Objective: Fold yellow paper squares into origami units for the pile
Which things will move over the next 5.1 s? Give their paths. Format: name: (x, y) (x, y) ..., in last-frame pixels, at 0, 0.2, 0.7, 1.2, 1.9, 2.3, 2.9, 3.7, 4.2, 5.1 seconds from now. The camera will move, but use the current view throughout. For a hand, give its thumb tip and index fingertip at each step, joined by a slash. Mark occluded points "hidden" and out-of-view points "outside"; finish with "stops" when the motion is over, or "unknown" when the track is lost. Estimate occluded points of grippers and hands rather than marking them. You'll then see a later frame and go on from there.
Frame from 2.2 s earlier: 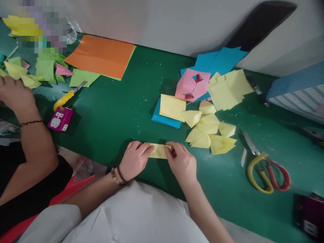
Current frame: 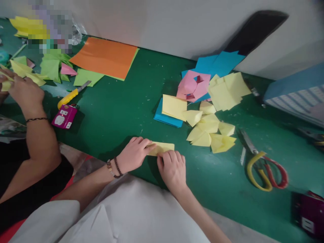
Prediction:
pale yellow origami paper square: (160, 149) (161, 148) (161, 149) (161, 149) (164, 154) (166, 151) (167, 148) (169, 144) stops
left hand: (146, 151)/(156, 146) (148, 150)/(155, 146) (151, 152)/(155, 146) (149, 152)/(155, 146) (148, 150)/(160, 145) (152, 147)/(156, 150) (159, 152)/(165, 145) (156, 150)/(163, 146) (159, 154)/(167, 152) (158, 154)/(166, 151)
right hand: (160, 154)/(160, 160) (153, 154)/(153, 159) (155, 173)/(153, 167) (168, 174)/(167, 166) (173, 158)/(178, 153) (177, 159)/(170, 156) (174, 159)/(170, 157) (171, 154)/(173, 155) stops

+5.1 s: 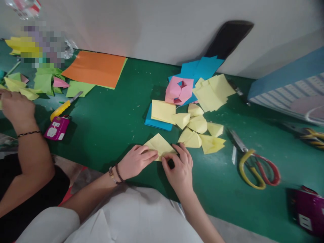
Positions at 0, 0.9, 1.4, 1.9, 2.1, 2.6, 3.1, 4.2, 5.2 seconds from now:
left hand: (151, 159)/(158, 156) (148, 157)/(161, 149) (149, 158)/(161, 148) (151, 158)/(160, 151) (153, 159)/(160, 154) (151, 160)/(157, 160) (150, 161)/(155, 159) (147, 167)/(159, 165) (147, 166)/(158, 166)
right hand: (165, 156)/(166, 159) (159, 159)/(161, 151) (153, 161)/(162, 152) (154, 179)/(154, 172) (159, 177)/(160, 171) (186, 166)/(185, 164) (173, 163)/(166, 162) (166, 156)/(163, 157) (166, 156)/(162, 155)

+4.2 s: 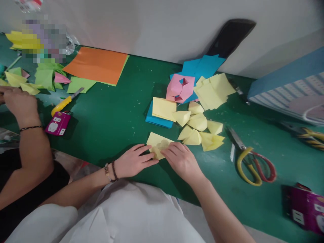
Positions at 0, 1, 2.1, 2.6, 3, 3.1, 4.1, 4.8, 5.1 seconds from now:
left hand: (147, 163)/(159, 161) (147, 162)/(158, 162) (146, 161)/(157, 162) (145, 161)/(160, 154) (145, 162)/(157, 160) (145, 162)/(155, 160) (148, 168)/(153, 161) (150, 171)/(158, 160) (149, 171)/(157, 161)
right hand: (166, 152)/(163, 153) (165, 152)/(162, 151) (179, 165)/(180, 162) (162, 159)/(161, 163) (179, 155)/(174, 148) (179, 155)/(173, 149) (168, 159)/(164, 160) (164, 153)/(160, 151) (163, 152)/(160, 151)

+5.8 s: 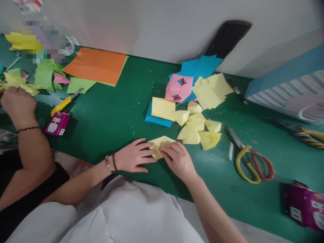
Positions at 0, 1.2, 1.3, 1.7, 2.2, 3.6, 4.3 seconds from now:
right hand: (163, 151)/(159, 150) (163, 172)/(161, 171) (163, 171)/(162, 170) (179, 163)/(179, 163) (177, 154)/(172, 152) (163, 147)/(158, 140) (163, 146)/(158, 140)

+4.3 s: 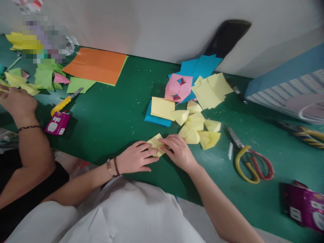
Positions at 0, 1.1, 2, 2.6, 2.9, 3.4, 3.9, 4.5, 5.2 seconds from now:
left hand: (151, 170)/(158, 159) (151, 171)/(159, 157) (152, 171)/(158, 158) (151, 171)/(158, 159) (151, 171)/(158, 159) (153, 171)/(160, 153) (148, 158)/(149, 154) (143, 151)/(152, 145) (152, 148)/(153, 145)
right hand: (163, 145)/(158, 140) (166, 148)/(160, 142) (167, 168)/(165, 165) (177, 159)/(179, 158) (177, 158)/(179, 158) (166, 155)/(165, 155) (162, 153)/(160, 152) (158, 149)/(160, 150) (158, 150)/(161, 151)

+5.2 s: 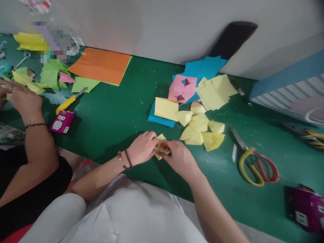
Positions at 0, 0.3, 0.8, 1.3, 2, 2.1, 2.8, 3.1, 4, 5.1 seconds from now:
left hand: (155, 148)/(156, 146) (156, 144)/(155, 145) (156, 144)/(156, 145) (156, 145)/(157, 144) (155, 163)/(158, 153) (154, 164)/(158, 153) (152, 172)/(156, 157) (154, 174)/(158, 157) (153, 178)/(160, 160) (153, 174)/(155, 153)
right hand: (161, 151)/(164, 151) (164, 148)/(164, 150) (164, 147)/(164, 150) (165, 146)/(163, 148) (164, 146)/(162, 147) (164, 146)/(162, 147) (164, 146)/(162, 147) (163, 153)/(162, 148) (162, 153)/(163, 149) (149, 143)/(154, 147)

